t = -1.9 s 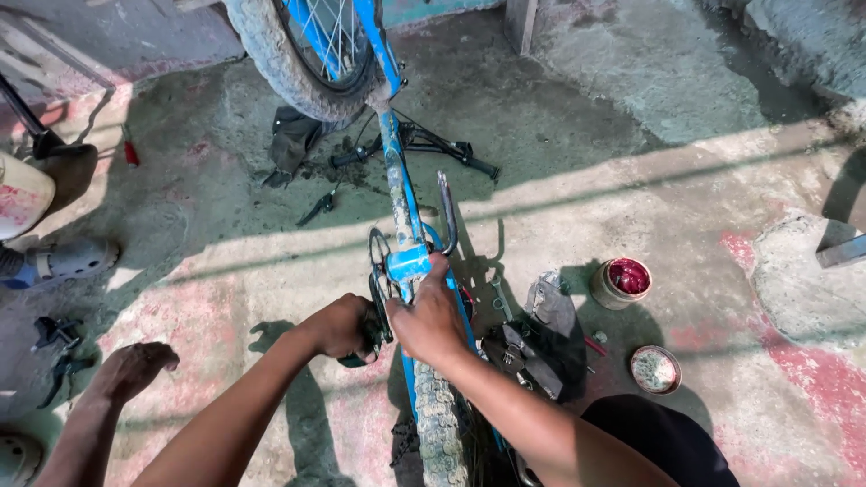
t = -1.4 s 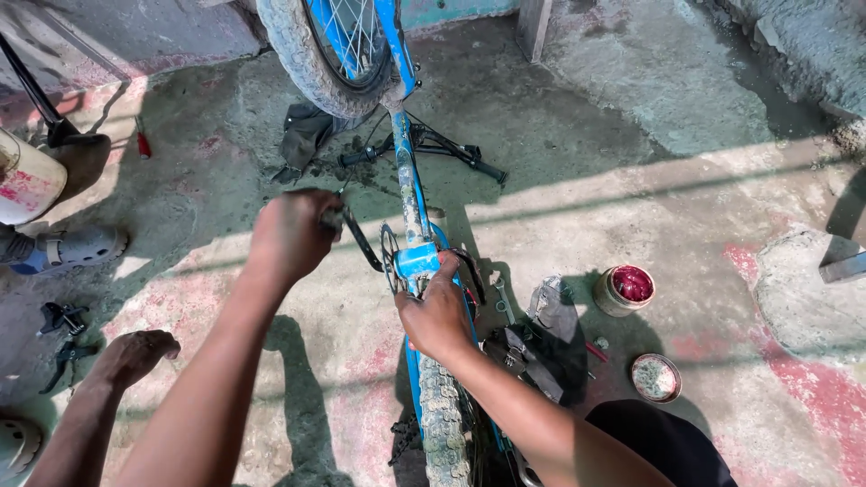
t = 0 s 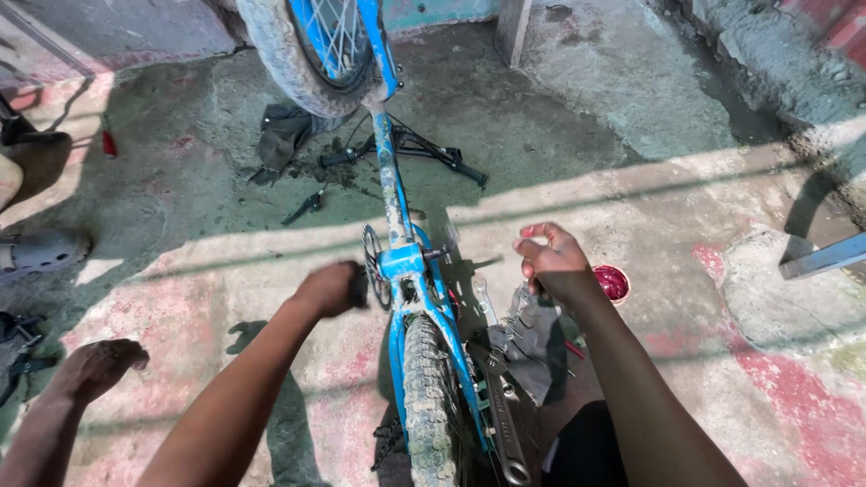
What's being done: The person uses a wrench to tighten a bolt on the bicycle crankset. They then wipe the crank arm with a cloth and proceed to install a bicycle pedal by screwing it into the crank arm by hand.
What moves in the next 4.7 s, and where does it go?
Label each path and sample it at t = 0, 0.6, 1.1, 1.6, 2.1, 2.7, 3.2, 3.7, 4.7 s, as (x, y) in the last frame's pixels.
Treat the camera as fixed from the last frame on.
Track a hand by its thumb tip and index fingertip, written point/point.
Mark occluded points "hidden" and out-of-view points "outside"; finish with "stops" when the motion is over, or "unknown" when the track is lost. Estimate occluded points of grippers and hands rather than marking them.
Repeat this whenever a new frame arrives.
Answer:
grey cloth rag: (534, 345) (538, 343) (612, 287) (599, 265) (578, 288) (539, 344) (499, 318) (509, 319) (497, 313)
left hand: (355, 305)/(358, 283) (385, 326)/(371, 337) (565, 241)/(538, 240) (486, 208)/(501, 208) (514, 248)/(507, 247) (516, 359)/(505, 335) (506, 333)/(483, 321) (485, 330)/(473, 317) (463, 326)/(455, 313)
right hand: (521, 245)/(524, 238) (545, 371)/(547, 365) (576, 216)/(530, 231) (546, 272)/(513, 212) (526, 399)/(529, 385) (500, 317)/(508, 314) (491, 301)/(481, 302) (485, 306)/(475, 294) (515, 344)/(515, 334)

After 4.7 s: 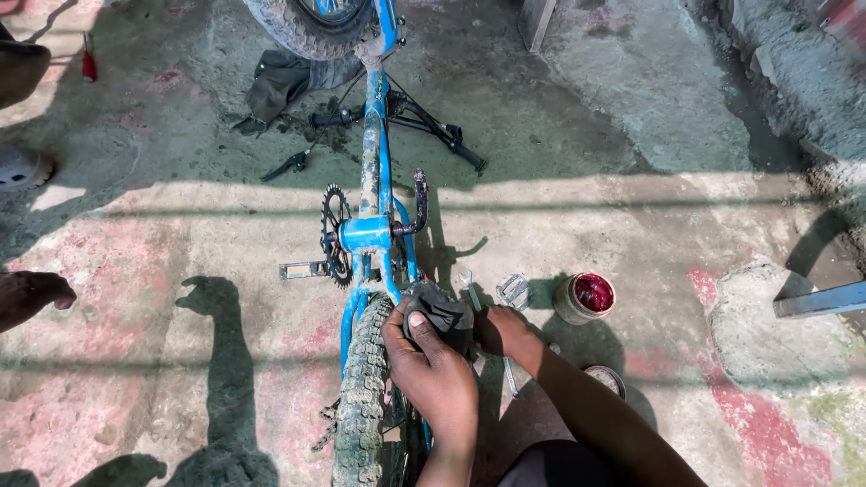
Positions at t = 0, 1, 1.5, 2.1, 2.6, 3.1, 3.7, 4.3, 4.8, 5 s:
black crankset with chainring and pedal: (334, 237) (334, 237) (334, 237) (347, 232) stops
grey cloth rag: (441, 314) (449, 322) (152, 258) (257, 306) (265, 292) (278, 294) (288, 292) (280, 288) stops
thin metal washer: hidden (512, 179) (455, 159) (472, 160) (457, 200) (437, 190) (436, 193) (426, 212) (408, 223) (405, 225)
silver crank locknut: hidden hidden (456, 161) (473, 161) (460, 194) (451, 217) (454, 220) (460, 229) (423, 231) (415, 236)
left hand: (416, 318)/(412, 302) (382, 168)/(402, 263) (277, 217)/(288, 216) (330, 233)/(330, 239) (315, 242)/(336, 239) (321, 241)/(339, 241) stops
right hand: (484, 340)/(485, 329) (523, 159)/(515, 181) (460, 176)/(445, 137) (481, 157)/(475, 140) (464, 197)/(456, 185) (443, 183)/(435, 174) (449, 182)/(429, 176) (452, 190)/(418, 198) (420, 236)/(402, 208) (410, 238)/(400, 203)

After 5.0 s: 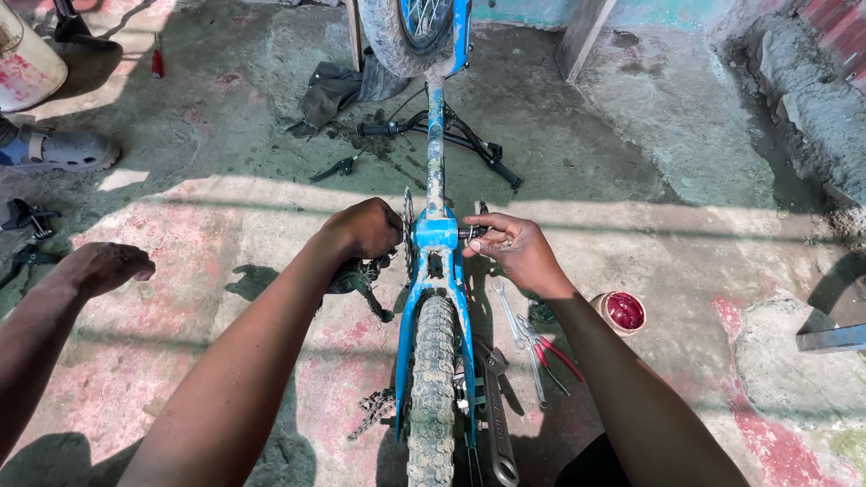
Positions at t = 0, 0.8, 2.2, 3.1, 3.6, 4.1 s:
grey cloth rag: (345, 279) (347, 280) (340, 281) (338, 281) (337, 287) (356, 301)
silver crank locknut: (476, 245) hidden hidden hidden hidden (561, 198)
right hand: (473, 246)/(465, 214) (469, 244)/(458, 223) (468, 245)/(462, 221) (477, 241)/(477, 222) (474, 237)/(464, 214) (562, 202)/(557, 180)

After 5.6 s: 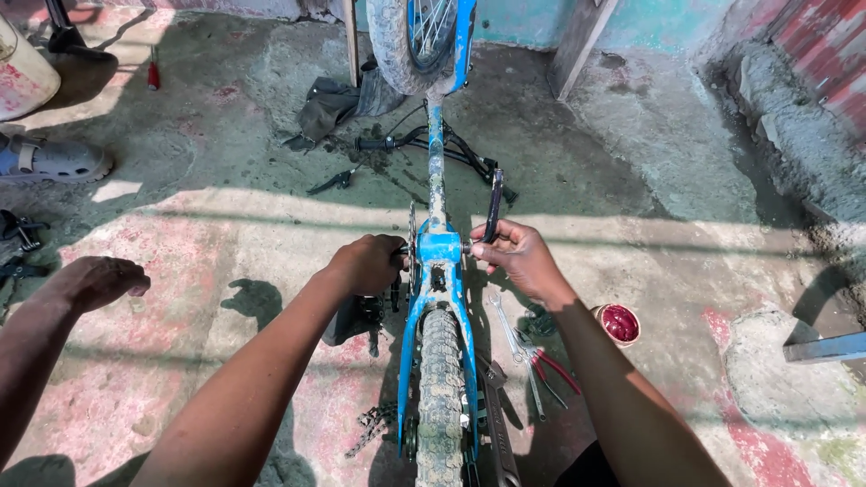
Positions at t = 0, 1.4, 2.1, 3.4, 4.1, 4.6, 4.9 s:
right hand: (473, 253)/(474, 236) (463, 244)/(468, 239) (468, 241)/(468, 246) (468, 245)/(468, 240) (465, 255)/(470, 233) (464, 254)/(470, 234) (480, 228)/(476, 239)

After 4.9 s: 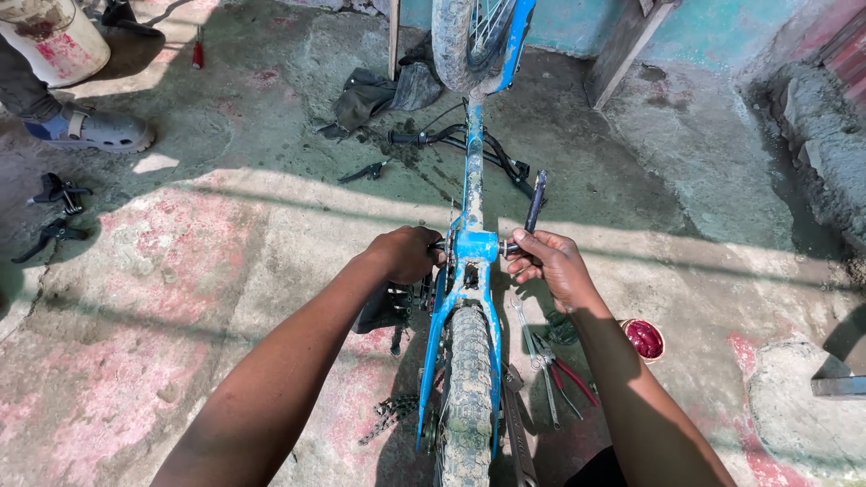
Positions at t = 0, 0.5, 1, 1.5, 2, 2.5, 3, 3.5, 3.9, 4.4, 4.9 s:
grey cloth rag: (375, 310) (373, 309) (372, 309) (372, 311) (371, 311) (371, 309) (372, 308) (372, 310) (374, 312) (373, 312) (358, 325)
left hand: (437, 256)/(436, 240) (434, 254)/(437, 243) (433, 255)/(435, 245) (432, 255)/(435, 247) (431, 257)/(434, 244) (430, 256)/(434, 243) (432, 256)/(435, 244) (432, 255)/(435, 244) (438, 258)/(438, 251) (436, 251)/(433, 253) (421, 317)/(414, 293)
right hand: (518, 232)/(512, 243) (501, 246)/(504, 237) (505, 240)/(502, 245) (501, 240)/(501, 241) (504, 236)/(504, 248) (498, 247)/(500, 238) (502, 247)/(503, 236) (523, 238)/(528, 217) (539, 266)/(538, 220) (520, 263)/(513, 244) (505, 266)/(505, 251)

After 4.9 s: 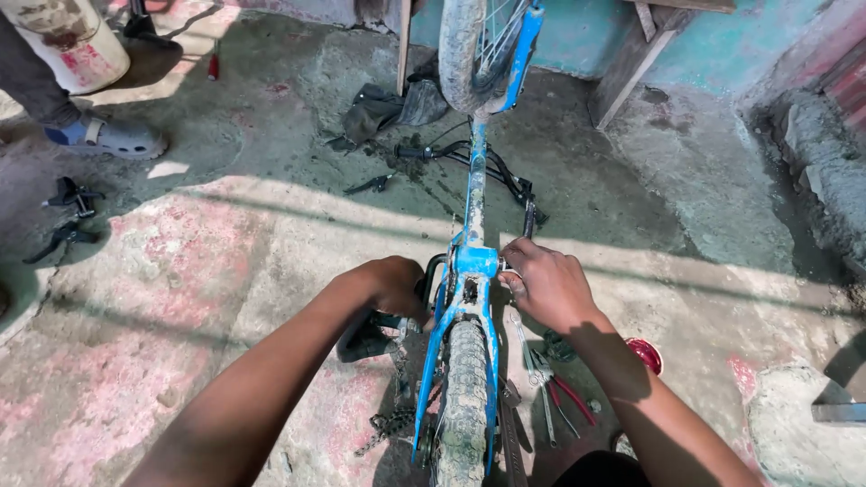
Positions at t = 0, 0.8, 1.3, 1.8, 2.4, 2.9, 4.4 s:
black crankset with chainring and pedal: (448, 261) (451, 257) (452, 265) (467, 272) (484, 276) (464, 260) (455, 275)
grey cloth rag: (360, 331) (337, 286) (361, 235) (386, 320) (350, 307) (323, 286) (371, 289)
silver crank locknut: (502, 264) (504, 262) (505, 273) (526, 274) (526, 274) (526, 274) hidden
large adjustable wrench: (510, 440) (510, 440) (510, 440) (510, 440) (560, 477) (596, 459) (537, 429)
left hand: (423, 325)/(416, 302) (385, 318)/(383, 305) (404, 246)/(408, 243) (404, 349)/(397, 325) (417, 332)/(411, 322) (393, 315)/(384, 307) (368, 308)/(379, 289)
right hand: (507, 277)/(507, 263) (504, 272)/(505, 255) (507, 287)/(508, 289) (584, 441)/(576, 429) (528, 427)/(527, 449) (567, 458)/(574, 403) outside/(551, 481)

